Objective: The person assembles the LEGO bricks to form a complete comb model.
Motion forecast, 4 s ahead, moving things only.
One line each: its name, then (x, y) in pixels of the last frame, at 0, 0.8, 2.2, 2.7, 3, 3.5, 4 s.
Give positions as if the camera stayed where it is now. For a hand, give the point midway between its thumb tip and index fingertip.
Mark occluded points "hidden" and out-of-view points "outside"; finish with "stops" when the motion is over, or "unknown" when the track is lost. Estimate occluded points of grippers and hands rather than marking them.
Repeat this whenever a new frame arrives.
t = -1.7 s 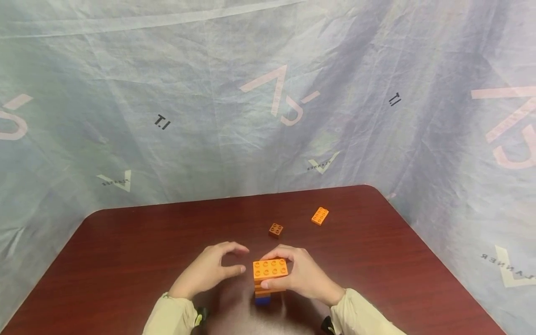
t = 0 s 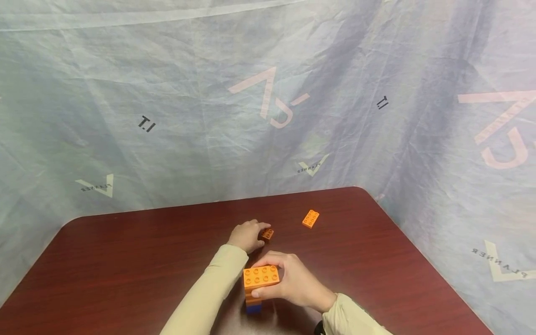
brown 2x2 LEGO brick: (267, 234) (259, 238) (250, 246) (247, 258) (247, 264) (249, 268) (249, 270)
left hand: (267, 236) (260, 239) (254, 249) (251, 262) (251, 268) (253, 272) (253, 272)

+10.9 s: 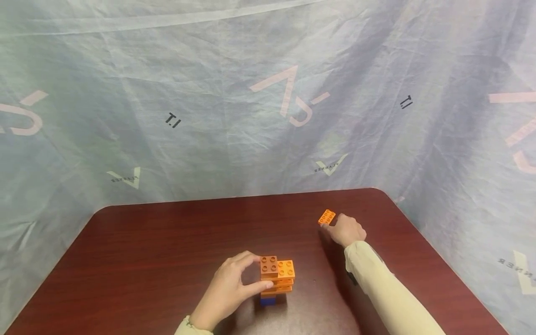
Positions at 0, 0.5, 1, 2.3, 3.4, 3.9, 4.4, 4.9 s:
flat orange 2x4 LEGO plate: (327, 218) (326, 217) (325, 216) (323, 221) (317, 226) (299, 238) (287, 248) (280, 258)
right hand: (331, 228) (328, 224) (326, 223) (329, 228) (321, 230) (302, 242) (288, 253) (280, 261)

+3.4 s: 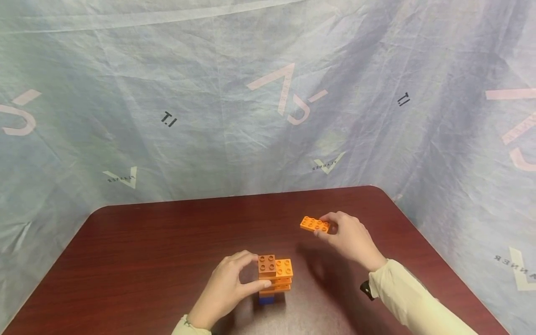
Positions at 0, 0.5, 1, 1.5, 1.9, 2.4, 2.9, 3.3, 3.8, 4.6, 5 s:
flat orange 2x4 LEGO plate: (315, 225) (297, 238) (284, 249) (278, 259) (276, 260) (274, 259) (278, 260) (276, 260) stops
right hand: (319, 229) (300, 241) (286, 253) (278, 260) (275, 263) (269, 262) stops

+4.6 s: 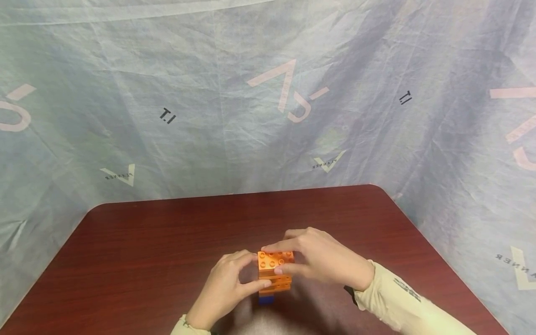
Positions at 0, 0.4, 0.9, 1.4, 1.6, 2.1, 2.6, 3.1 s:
orange and brown LEGO stack with blue base: (274, 281) (273, 281) (274, 281) (274, 280) (274, 280) (273, 276) (271, 270) (272, 270)

